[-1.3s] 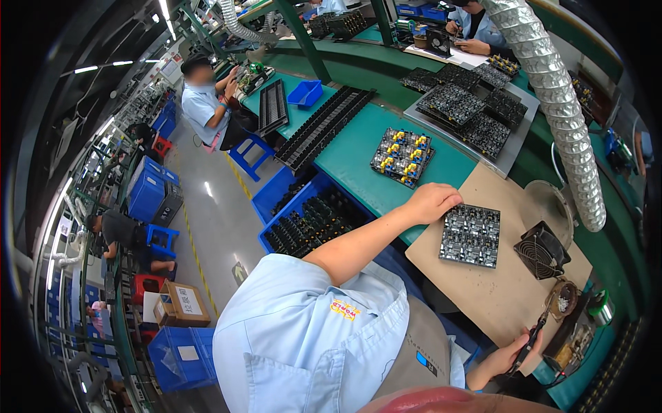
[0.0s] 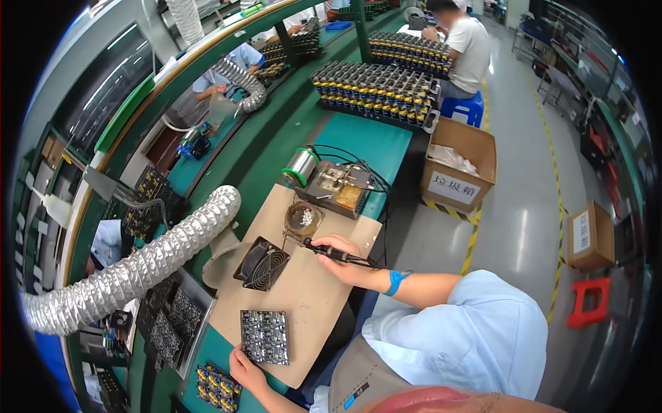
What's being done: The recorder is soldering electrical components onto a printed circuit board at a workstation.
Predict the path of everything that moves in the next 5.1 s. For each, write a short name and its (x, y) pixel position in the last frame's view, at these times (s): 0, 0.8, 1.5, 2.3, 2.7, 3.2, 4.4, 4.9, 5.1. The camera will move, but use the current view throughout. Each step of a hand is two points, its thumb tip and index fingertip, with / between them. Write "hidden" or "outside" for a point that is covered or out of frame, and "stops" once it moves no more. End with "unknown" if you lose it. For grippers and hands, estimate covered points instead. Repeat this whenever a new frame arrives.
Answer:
black-handled soldering iron: (333, 253) (333, 260) (335, 262) (325, 253) (320, 252) (319, 251) (331, 252) (335, 253) (336, 254)
left hand: (239, 353)/(243, 347) (241, 355)/(244, 350) (244, 355)/(249, 350) (234, 344)/(236, 339) (227, 340)/(228, 335) (226, 341)/(227, 336) (238, 352)/(237, 346) (280, 355)/(244, 339) (278, 359)/(235, 342)
right hand: (323, 258)/(315, 244) (324, 265)/(314, 251) (332, 269)/(322, 257) (316, 258)/(310, 248) (308, 256)/(303, 245) (308, 257)/(303, 247) (327, 260)/(319, 249) (330, 260)/(323, 249) (333, 262)/(325, 250)

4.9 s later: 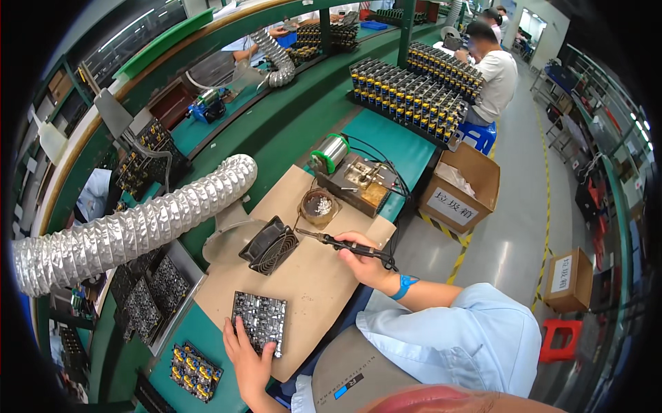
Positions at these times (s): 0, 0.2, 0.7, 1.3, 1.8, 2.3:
black-handled soldering iron: (348, 246) (348, 248) (357, 236) (355, 228) stops
right hand: (342, 253)/(337, 240) (344, 255)/(338, 241) (357, 243)/(352, 229) (363, 238)/(358, 222) stops

